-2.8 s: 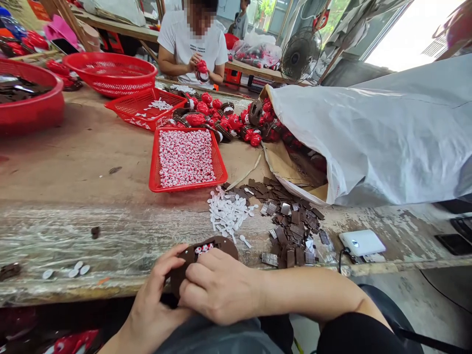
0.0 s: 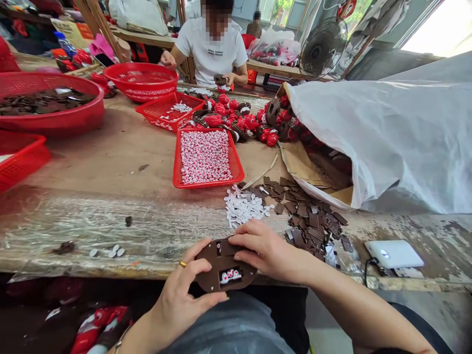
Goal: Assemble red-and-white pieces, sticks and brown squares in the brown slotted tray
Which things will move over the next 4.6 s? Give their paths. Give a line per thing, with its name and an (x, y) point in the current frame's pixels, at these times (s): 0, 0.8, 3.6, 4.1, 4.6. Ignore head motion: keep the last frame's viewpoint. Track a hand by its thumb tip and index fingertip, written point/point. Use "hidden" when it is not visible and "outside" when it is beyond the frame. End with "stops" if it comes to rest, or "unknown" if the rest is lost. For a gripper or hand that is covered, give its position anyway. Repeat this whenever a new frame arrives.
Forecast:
brown oval slotted tray: (225, 265) (227, 266) (226, 243) (234, 245) (235, 256)
brown square cover: hidden hidden (237, 229) (245, 231) (250, 241)
left hand: (220, 285)/(209, 270) (219, 283)/(221, 257) unknown
right hand: (235, 257)/(227, 247) (261, 220)/(259, 215) (248, 232)/(238, 232) (254, 233)/(245, 232) (260, 243)/(250, 241)

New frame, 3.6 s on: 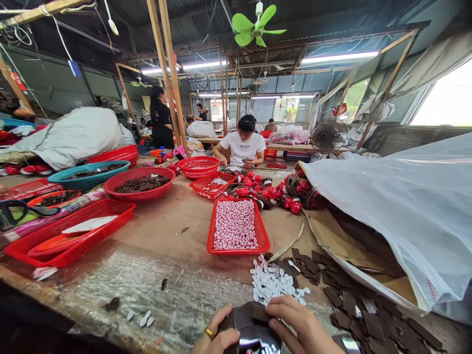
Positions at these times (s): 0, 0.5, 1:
brown oval slotted tray: (249, 332) (258, 337) outside
brown square cover: (260, 313) (270, 317) (275, 332)
right hand: (273, 320)/(262, 318) (280, 322)/(270, 320) (286, 336)/(275, 332)

